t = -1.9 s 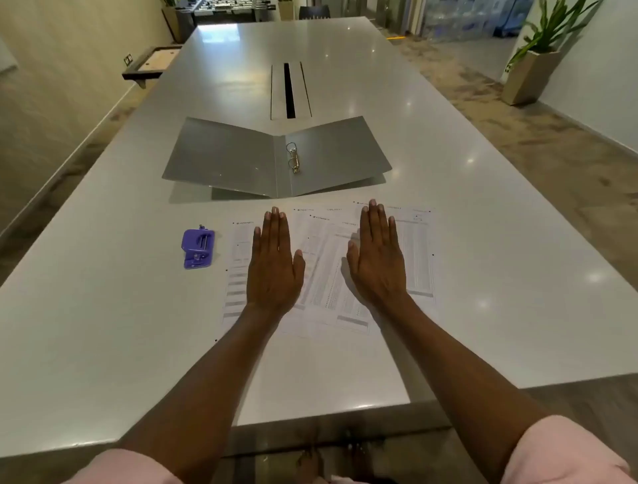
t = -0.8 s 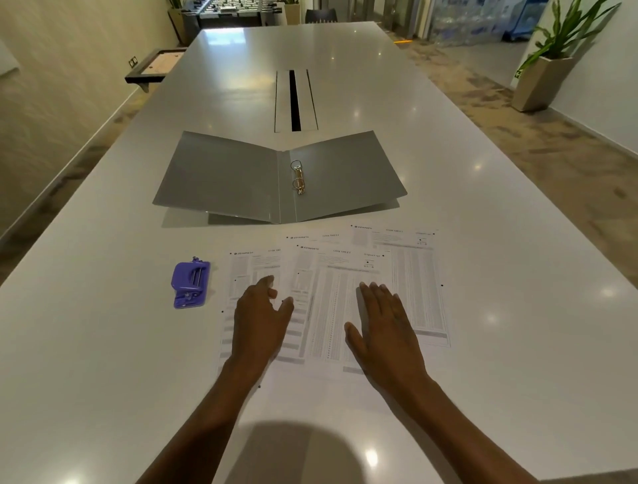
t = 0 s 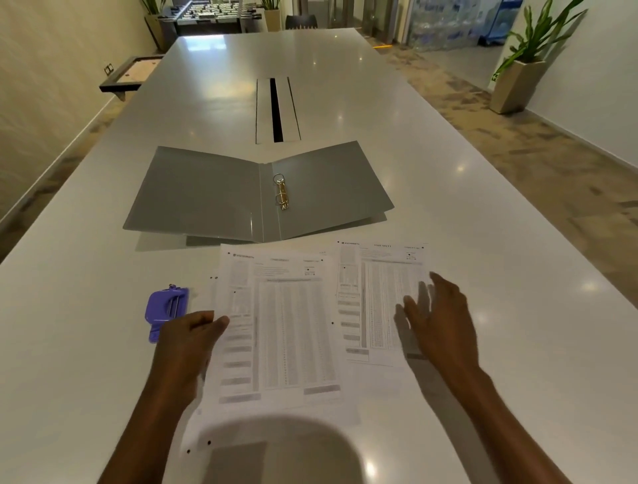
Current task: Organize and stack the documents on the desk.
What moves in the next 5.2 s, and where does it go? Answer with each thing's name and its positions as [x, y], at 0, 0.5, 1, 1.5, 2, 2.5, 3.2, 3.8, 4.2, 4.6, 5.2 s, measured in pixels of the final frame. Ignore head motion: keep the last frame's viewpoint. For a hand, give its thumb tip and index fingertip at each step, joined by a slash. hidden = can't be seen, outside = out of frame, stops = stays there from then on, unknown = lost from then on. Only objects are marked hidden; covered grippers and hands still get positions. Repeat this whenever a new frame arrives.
printed paper sheet: [279, 339] [267, 338] [281, 340] [298, 357] [293, 354] hidden hidden hidden hidden hidden hidden
printed paper sheet: [385, 309] [389, 311] [398, 306] [408, 273] [319, 348] [291, 355] [277, 353] [273, 351] [274, 349] [269, 350] hidden
printed paper sheet: [307, 271] [307, 271] [307, 271] [307, 271] [307, 271] [307, 271] [338, 302] [354, 306] [381, 242] [362, 257] [282, 350]
left hand: [227, 320]/[227, 321] [209, 328]/[206, 329] [218, 332]/[223, 331] [232, 343]/[242, 345] [225, 336]/[237, 341] [231, 344]/[238, 338] [217, 345]/[218, 340] [215, 344]/[216, 347] [217, 346]/[221, 345] [211, 345]/[219, 350] [214, 340]/[217, 345]
right hand: [407, 300]/[433, 278] [404, 320]/[443, 308] [440, 299]/[442, 296] [455, 251]/[463, 247] [360, 323]/[363, 320] [336, 328]/[341, 334] [342, 310]/[379, 275] [384, 278]/[383, 273] [424, 211]/[423, 204] [415, 236]/[423, 225] [323, 316]/[319, 309]

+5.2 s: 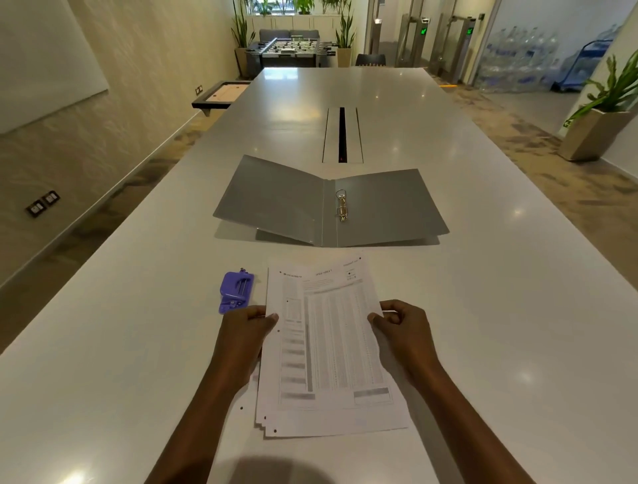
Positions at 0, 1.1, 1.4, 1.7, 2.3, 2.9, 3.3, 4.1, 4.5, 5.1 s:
printed paper sheet: [327, 344] [389, 326] [383, 330] [379, 333] [399, 329] [382, 333] hidden hidden hidden hidden
printed paper sheet: hidden [295, 329] [291, 331] [288, 331] [289, 308] [293, 295] [356, 334] [364, 276] [366, 259] [380, 269]
left hand: [276, 318]/[278, 323] [278, 347]/[235, 327] [269, 352]/[232, 332] [270, 348]/[235, 334] [241, 315]/[240, 309] [240, 306]/[238, 304] [302, 335]/[306, 333] [321, 243]/[327, 236] [338, 252]/[336, 237] [356, 288]/[345, 265]
right hand: [373, 316]/[370, 309] [430, 320]/[424, 310] [427, 324]/[426, 315] [424, 325]/[418, 315] [441, 324]/[442, 314] [410, 323]/[405, 317] [408, 302]/[418, 329] [422, 276]/[411, 263] [414, 274]/[410, 259] [403, 296]/[406, 278]

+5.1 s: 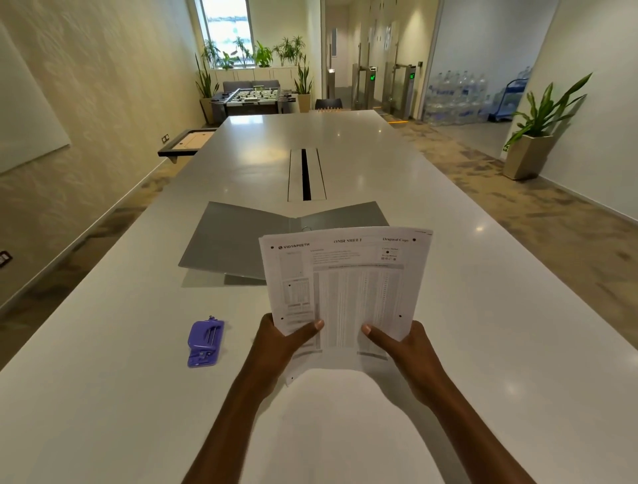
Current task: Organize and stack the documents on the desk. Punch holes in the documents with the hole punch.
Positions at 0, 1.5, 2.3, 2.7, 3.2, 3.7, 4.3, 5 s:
printed paper sheet: [344, 302] [335, 300] [339, 304] [333, 307] [319, 307] [322, 298] [321, 348] [300, 358]
left hand: [321, 325]/[310, 302] [284, 305]/[278, 292] [289, 325]/[280, 311] [283, 322]/[270, 313] [266, 302]/[275, 298] [250, 293]/[269, 293] [248, 335]/[255, 335] [208, 344]/[202, 364]
right hand: [367, 326]/[368, 309] [386, 310]/[387, 295] [384, 324]/[386, 309] [391, 305]/[429, 263] [336, 274]/[326, 264] [360, 283]/[356, 276] [352, 339]/[348, 333] [328, 346]/[326, 346]

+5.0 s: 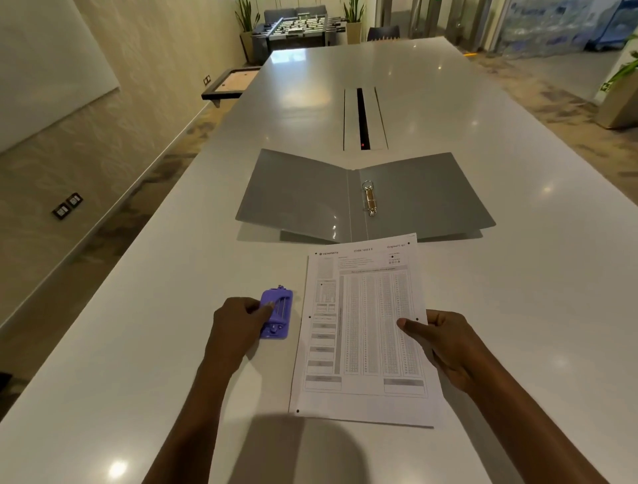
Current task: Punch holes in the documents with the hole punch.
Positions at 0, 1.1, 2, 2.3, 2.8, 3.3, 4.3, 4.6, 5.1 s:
printed paper sheet: [365, 327] [346, 324] stops
left hand: [270, 304]/[264, 323] [276, 306]/[272, 325] [279, 307]/[274, 323] [278, 307]/[273, 322] [279, 306]/[271, 320] [280, 308]/[270, 319] [281, 313]/[263, 322] [279, 314]/[253, 322] [283, 309]/[266, 317]
right hand: [400, 320]/[397, 320] [380, 316]/[378, 311] [375, 317]/[373, 311] stops

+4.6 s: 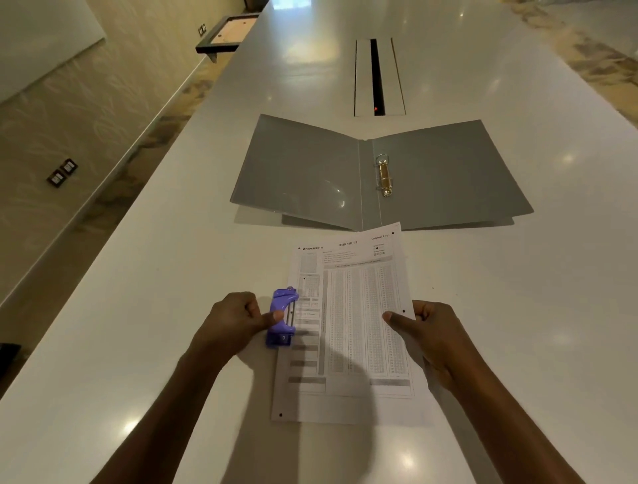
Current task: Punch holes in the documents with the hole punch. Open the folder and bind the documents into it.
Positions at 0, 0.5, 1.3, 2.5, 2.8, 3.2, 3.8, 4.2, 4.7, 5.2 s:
gray ring binder: [370, 182] [370, 182] [370, 182] [370, 182] [369, 180] [368, 188] [392, 244] [401, 281] stops
printed paper sheet: [349, 324] [353, 328] [415, 336] [500, 235] [472, 167] [472, 195] [524, 262] [531, 295] stops
left hand: [280, 311]/[252, 321] [285, 308]/[266, 315] [282, 292]/[268, 274] [391, 237]/[386, 226] [400, 209]/[373, 175] [406, 213]/[370, 194] [438, 286]/[396, 237] [452, 327]/[402, 269] [430, 281]/[407, 250] [422, 244]/[425, 242]
right hand: [389, 315]/[386, 311] [389, 317]/[385, 310] [454, 329]/[449, 320] [532, 242]/[523, 244] [506, 176]/[502, 182] [496, 204]/[496, 207] [553, 265]/[550, 261] [571, 290]/[568, 289] [557, 285]/[593, 264] [425, 242]/[418, 240]

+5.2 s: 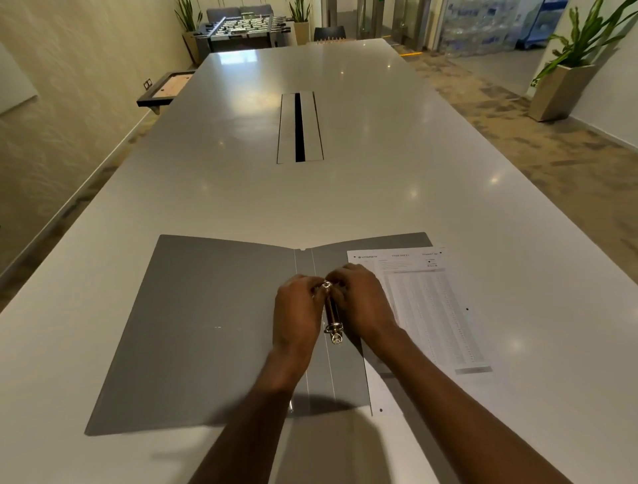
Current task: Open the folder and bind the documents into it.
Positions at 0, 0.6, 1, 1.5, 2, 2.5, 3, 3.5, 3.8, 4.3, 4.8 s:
printed paper sheet: [419, 323] [419, 323] [419, 323] [419, 323] [419, 323] [418, 331] [432, 334] [440, 326] [435, 317] [421, 312] [454, 272]
left hand: [326, 285]/[330, 282] [325, 285]/[325, 295] [324, 286]/[322, 286] [312, 300]/[312, 286] [361, 364]/[349, 331] [376, 363]/[375, 345] [385, 371]/[387, 355] [369, 340]/[377, 343] [341, 295]/[356, 294] [340, 292]/[344, 288] [361, 258]/[366, 252]
right hand: [330, 283]/[325, 280] [333, 284]/[331, 290] [330, 283]/[333, 287] [396, 278]/[399, 266] [487, 333]/[495, 338] [474, 329]/[483, 339] [490, 334]/[499, 342] [503, 327]/[504, 326] [503, 316]/[502, 314] [489, 312]/[487, 312] [520, 279]/[520, 271]

